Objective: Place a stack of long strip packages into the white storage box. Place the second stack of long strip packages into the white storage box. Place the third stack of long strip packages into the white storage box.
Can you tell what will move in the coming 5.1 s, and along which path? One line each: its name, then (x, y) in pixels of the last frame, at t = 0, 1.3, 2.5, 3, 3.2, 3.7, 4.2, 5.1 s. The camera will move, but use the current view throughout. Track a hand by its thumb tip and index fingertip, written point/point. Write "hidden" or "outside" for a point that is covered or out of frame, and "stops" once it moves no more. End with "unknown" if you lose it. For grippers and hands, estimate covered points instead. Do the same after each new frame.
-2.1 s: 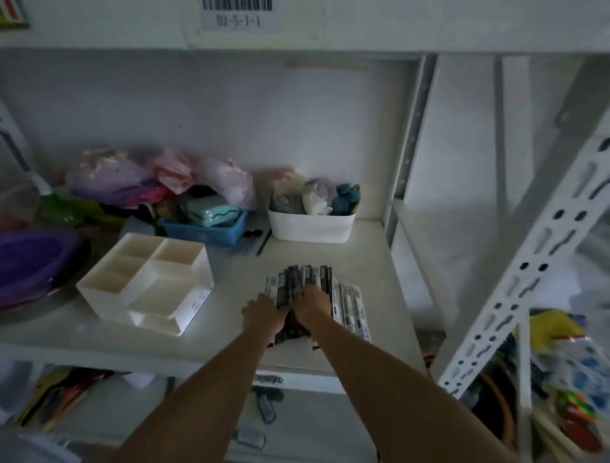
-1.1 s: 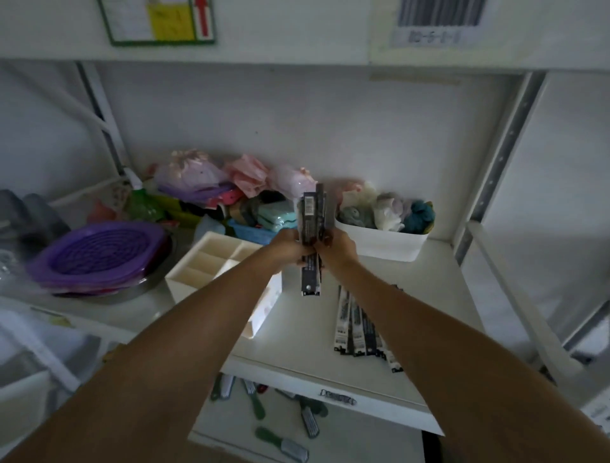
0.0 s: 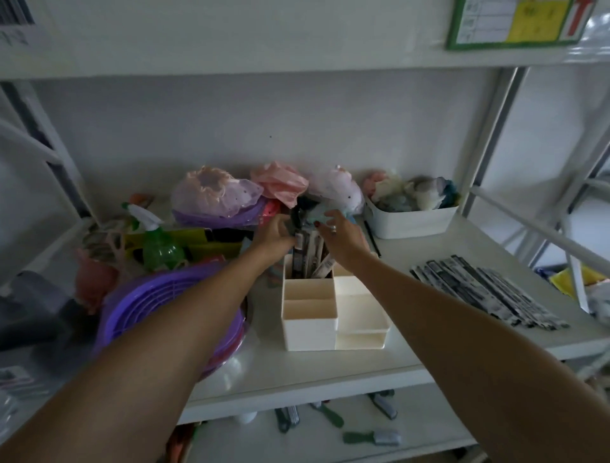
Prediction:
stack of long strip packages: (310, 252) (330, 252) (330, 252) (330, 252) (330, 252) hidden hidden hidden
stack of long strip packages: (446, 284) (457, 291) (364, 217) (291, 232) (291, 238) (288, 252) hidden hidden
left hand: (298, 239)/(292, 224) (462, 288)/(443, 290) (382, 228)/(362, 224) (301, 232)/(290, 228) (296, 248)/(283, 237) (297, 264)/(285, 233) (348, 240)/(331, 203) (479, 286)/(440, 267)
right hand: (319, 223)/(324, 217) (471, 285)/(462, 286) (384, 208)/(392, 220) (303, 228)/(295, 225) (302, 234)/(291, 225) (286, 240)/(276, 223) (419, 253)/(421, 225) (506, 277)/(493, 276)

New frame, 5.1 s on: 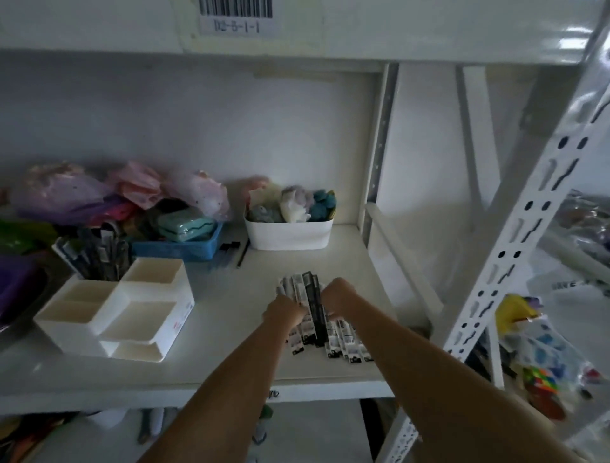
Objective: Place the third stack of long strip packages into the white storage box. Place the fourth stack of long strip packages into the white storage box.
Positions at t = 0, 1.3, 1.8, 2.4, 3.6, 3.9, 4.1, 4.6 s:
stack of long strip packages: (308, 310) (65, 208) (81, 227) (69, 236) hidden hidden hidden hidden
stack of long strip packages: (347, 344) (347, 344) (347, 344) (347, 344) (341, 319) (335, 322) (325, 320) (202, 259)
left hand: (303, 308)/(276, 284) (72, 227)/(62, 217) (80, 240)/(74, 233) (79, 248)/(90, 236) (333, 306)/(332, 296) (320, 297)/(297, 283) (319, 301)/(306, 303) (205, 255)/(201, 264)
right hand: (325, 300)/(324, 298) (76, 225)/(81, 212) (78, 236)/(89, 220) (80, 237)/(74, 197) (342, 314)/(347, 313) (341, 303)/(339, 305) (334, 303)/(327, 307) (203, 249)/(202, 247)

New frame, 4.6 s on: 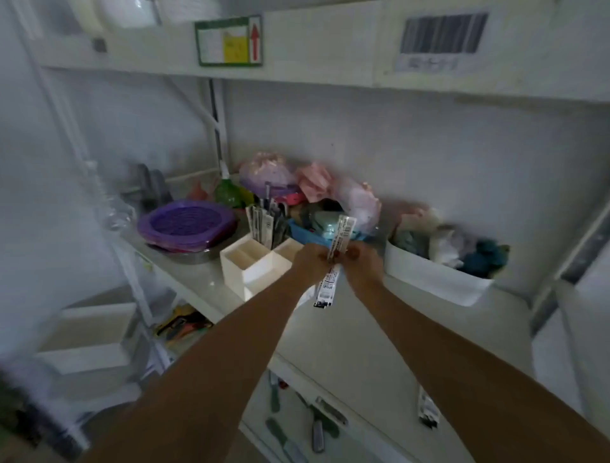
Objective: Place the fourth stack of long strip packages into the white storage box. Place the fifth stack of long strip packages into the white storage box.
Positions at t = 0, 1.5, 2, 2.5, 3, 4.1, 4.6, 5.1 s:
stack of long strip packages: (428, 407) (428, 407) (428, 407) (433, 379) (440, 394) (260, 213) (275, 218) hidden
left hand: (338, 259)/(332, 265) (286, 211)/(289, 196) (329, 328)/(344, 307) (425, 357)/(420, 335) (446, 384)/(437, 380) (267, 208)/(264, 212) (275, 226)/(283, 205) (280, 234)/(296, 207)
right hand: (338, 253)/(338, 251) (317, 260)/(335, 246) (373, 403)/(389, 375) (463, 379)/(470, 372) (445, 365)/(446, 368) (266, 193)/(270, 201) (276, 216)/(287, 210) (317, 246)/(322, 237)

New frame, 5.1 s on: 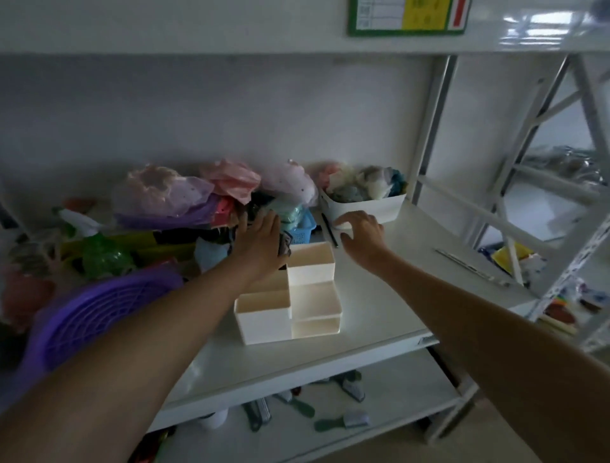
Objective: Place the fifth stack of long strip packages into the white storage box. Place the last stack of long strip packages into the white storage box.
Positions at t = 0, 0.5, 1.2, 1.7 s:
stack of long strip packages: (473, 267) (470, 264) (466, 261) (432, 252)
left hand: (286, 247)/(276, 211) (375, 256)/(362, 224) (468, 264)/(454, 256) (418, 240)/(393, 230)
right hand: (346, 231)/(336, 222) (470, 265)/(456, 253) (470, 261)/(473, 255) (427, 253)/(434, 256)

